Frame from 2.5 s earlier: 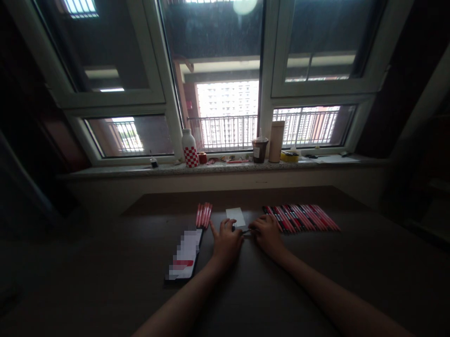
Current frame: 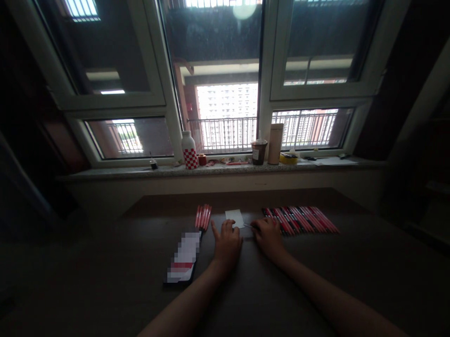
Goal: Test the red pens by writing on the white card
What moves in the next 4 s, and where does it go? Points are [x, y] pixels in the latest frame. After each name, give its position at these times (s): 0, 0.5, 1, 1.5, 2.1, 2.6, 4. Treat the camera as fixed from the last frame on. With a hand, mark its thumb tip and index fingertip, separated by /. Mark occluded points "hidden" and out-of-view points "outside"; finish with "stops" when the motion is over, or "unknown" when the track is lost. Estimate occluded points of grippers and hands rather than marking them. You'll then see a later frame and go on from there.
left hand: [241, 236]/[239, 232] [241, 236]/[239, 232] [242, 237]/[242, 232] [243, 238]/[244, 235] [243, 237]/[243, 236] [243, 238]/[242, 236] [241, 239]/[229, 221]

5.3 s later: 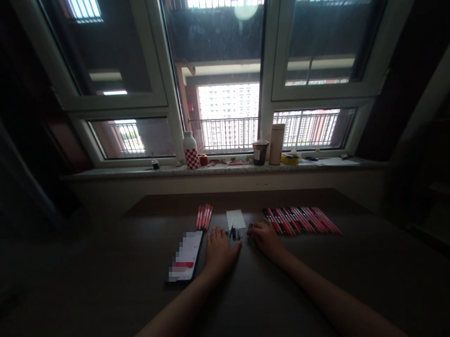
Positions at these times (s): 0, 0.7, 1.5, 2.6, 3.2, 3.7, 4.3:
left hand: [239, 240]/[223, 229] [238, 241]/[223, 229] [237, 240]/[223, 229] [236, 240]/[223, 229] [238, 240]/[236, 225] [239, 239]/[240, 235] [241, 239]/[241, 237]
right hand: [254, 234]/[247, 235] [254, 233]/[246, 228] [248, 232]/[245, 227] [243, 236]/[242, 233] [250, 231]/[245, 225] stops

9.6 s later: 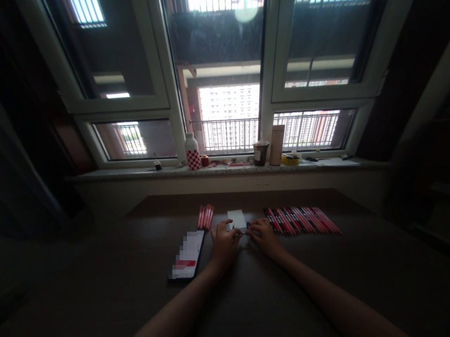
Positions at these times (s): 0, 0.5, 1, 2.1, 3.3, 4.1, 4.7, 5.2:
right hand: [246, 231]/[247, 234] [247, 229]/[246, 230] [255, 233]/[245, 232] [256, 229]/[249, 228] [249, 232]/[245, 231] [250, 230]/[244, 229] [253, 225]/[251, 222] [253, 223]/[252, 222]

